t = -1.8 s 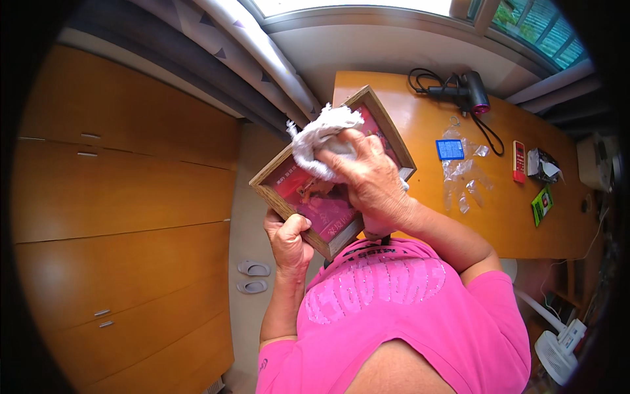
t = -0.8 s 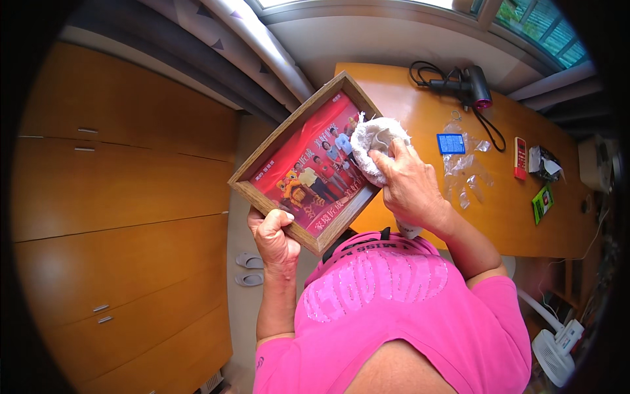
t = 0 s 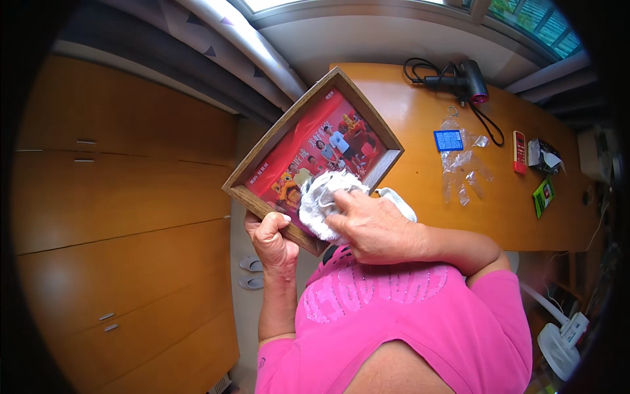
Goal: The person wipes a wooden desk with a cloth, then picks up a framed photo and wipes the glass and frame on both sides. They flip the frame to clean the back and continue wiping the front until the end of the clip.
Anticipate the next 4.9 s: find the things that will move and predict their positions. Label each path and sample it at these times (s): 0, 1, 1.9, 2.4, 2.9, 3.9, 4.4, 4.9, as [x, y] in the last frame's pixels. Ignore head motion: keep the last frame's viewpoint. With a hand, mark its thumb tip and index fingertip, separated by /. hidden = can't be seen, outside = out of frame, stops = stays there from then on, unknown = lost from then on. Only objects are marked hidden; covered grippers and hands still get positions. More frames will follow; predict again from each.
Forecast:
wooden framed photo: [315, 161] [305, 160] [296, 162] [299, 162] [297, 166] [312, 165] [310, 174] [319, 178]
white cleaning cloth: [329, 202] [323, 204] [359, 154] [311, 200] [345, 131] [313, 145] [354, 127] [302, 138]
left hand: [285, 220]/[266, 186] [273, 224]/[255, 193] [267, 223]/[252, 202] [271, 224]/[256, 199] [274, 224]/[262, 200] [286, 223]/[272, 197] [289, 221]/[279, 195] [300, 223]/[292, 194]
right hand: [351, 237]/[338, 223] [352, 235]/[337, 221] [376, 182]/[365, 166] [333, 238]/[319, 220] [362, 156]/[356, 133] [336, 171]/[321, 151] [369, 151]/[357, 121] [318, 176]/[300, 138]

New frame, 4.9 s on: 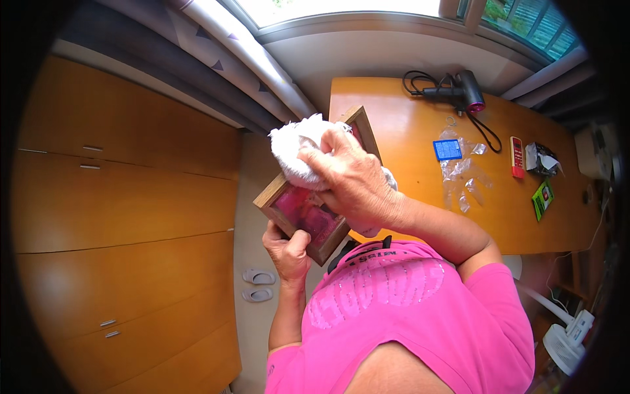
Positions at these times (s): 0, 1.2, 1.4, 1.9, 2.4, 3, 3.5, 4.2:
wooden framed photo: [320, 189] [325, 191] [330, 198] [336, 198] [336, 197] [336, 197] [337, 203] [321, 186]
white cleaning cloth: [303, 151] [396, 142] [389, 135] [416, 144] [387, 135] [419, 145] [379, 142] [408, 130]
left hand: [303, 232]/[295, 205] [284, 241]/[284, 231] [290, 242]/[294, 230] [285, 243]/[290, 228] [285, 243]/[289, 230] [285, 241]/[289, 228] [301, 234]/[295, 233] [277, 234]/[266, 200]
right hand: [319, 187]/[302, 150] [387, 137]/[387, 116] [371, 147]/[379, 126] [404, 114]/[411, 111] [378, 142]/[388, 125] [417, 109]/[416, 107] [378, 147]/[383, 132] [421, 103]/[407, 97]

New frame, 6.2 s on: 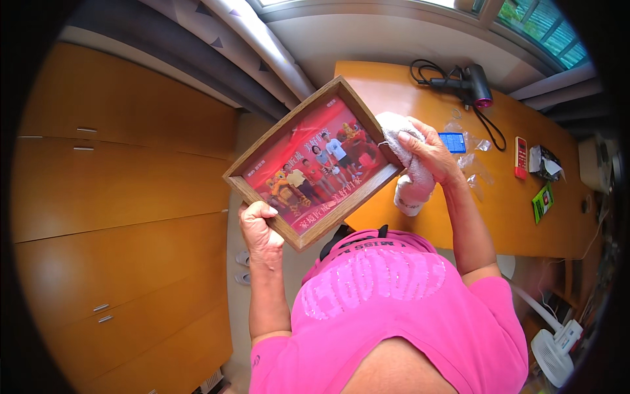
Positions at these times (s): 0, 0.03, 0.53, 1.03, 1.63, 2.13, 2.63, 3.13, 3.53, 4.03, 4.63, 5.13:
wooden framed photo: [313, 164] [313, 165] [310, 164] [311, 166] [311, 169] [308, 158] [303, 154] [302, 159] [306, 154] stops
white cleaning cloth: [408, 158] [409, 157] [417, 167] [416, 118] [400, 149] [397, 166] [394, 165] [389, 141] [400, 153] [406, 155] [399, 171] [403, 174]
left hand: [271, 208]/[263, 192] [271, 208]/[264, 192] [272, 213]/[263, 199] [271, 215]/[261, 205] [271, 213]/[269, 189] [278, 210]/[271, 217] [279, 214]/[271, 212] [281, 215]/[266, 197] [278, 216]/[271, 215] [279, 209]/[269, 205] [277, 215]/[273, 220] [277, 213]/[271, 218]
right hand: [400, 135]/[390, 127] [400, 135]/[391, 128] [409, 143]/[399, 135] [414, 77]/[402, 72] [378, 129]/[375, 124] [408, 118]/[394, 116] [403, 127]/[397, 121] [388, 144]/[391, 133] [399, 148]/[402, 140] [410, 129]/[407, 121] [403, 166]/[402, 161] [409, 147]/[409, 145]

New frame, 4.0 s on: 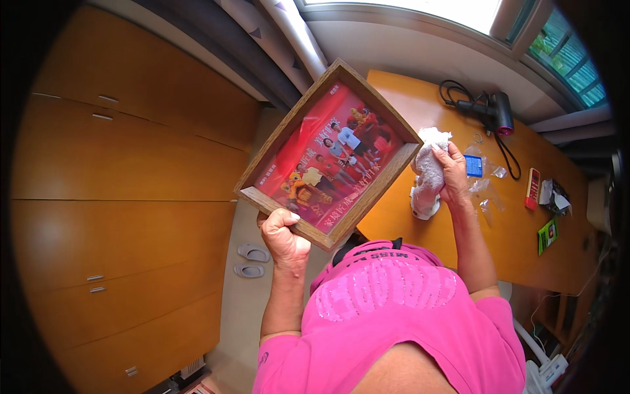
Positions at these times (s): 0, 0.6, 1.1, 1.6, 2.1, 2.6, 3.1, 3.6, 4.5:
white cleaning cloth: [427, 171] [414, 186] [419, 190] [422, 176] [417, 172] [418, 167] [396, 189] [372, 224] [376, 218]
left hand: [292, 209]/[282, 203] [289, 215]/[285, 220] [289, 213]/[282, 217] [288, 213]/[279, 221] [288, 215]/[280, 216] [290, 217]/[282, 220] [298, 217]/[293, 224] stops
right hand: [435, 146]/[432, 137] [418, 182]/[418, 177] [430, 164]/[429, 161] [439, 144]/[439, 135] [439, 138]/[422, 125] [437, 137]/[424, 127] [412, 153]/[398, 146] [387, 186]/[373, 178] [392, 180]/[380, 172]

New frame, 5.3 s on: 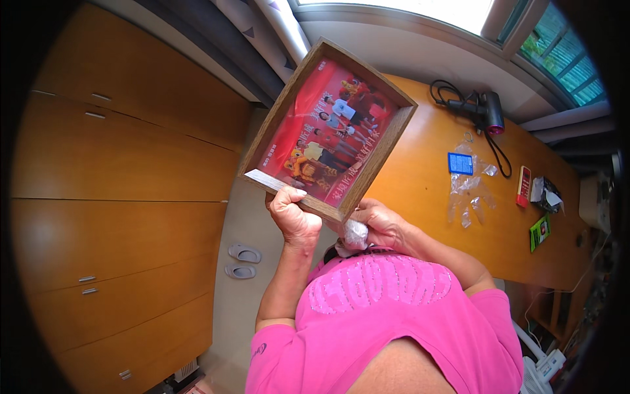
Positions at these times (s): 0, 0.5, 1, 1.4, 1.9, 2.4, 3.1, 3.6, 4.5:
wooden framed photo: [328, 131] [326, 138] [323, 140] [328, 139] [328, 140] [329, 140] [331, 142] stops
white cleaning cloth: [352, 234] [398, 187] [413, 164] [379, 159] [374, 163] [371, 162] [388, 139] [385, 142] [382, 141]
right hand: [346, 213]/[337, 205] [405, 160]/[396, 157] [436, 150]/[430, 133] [357, 211]/[360, 162] [349, 228]/[337, 191] [354, 214]/[342, 192] [390, 165]/[384, 153] [402, 169]/[385, 148] [397, 156]/[384, 143]

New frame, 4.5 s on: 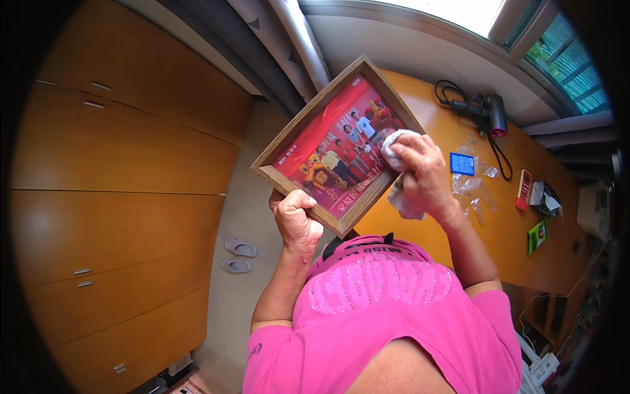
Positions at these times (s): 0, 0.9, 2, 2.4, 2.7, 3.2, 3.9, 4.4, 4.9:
wooden framed photo: [341, 149] [338, 145] [347, 160] [344, 159] [339, 150] [348, 150] [407, 171] [418, 164] [414, 164]
white cleaning cloth: [398, 154] [371, 194] [440, 141] [434, 149] [435, 167] [393, 214] [392, 226] [392, 226] [395, 230]
left hand: [306, 197]/[296, 196] [303, 197]/[296, 203] [295, 205]/[291, 183] [298, 200]/[292, 179] [297, 195]/[289, 182] [300, 188]/[291, 192] [351, 171]/[362, 150] [339, 141]/[355, 147] [387, 218]/[387, 208]
right hand: [407, 162]/[395, 150] [364, 226]/[346, 217] [445, 131]/[427, 100] [440, 140]/[422, 113] [444, 154]/[429, 130] [400, 196]/[392, 179] [452, 177]/[450, 160] [466, 183]/[464, 166] [461, 182]/[460, 165]

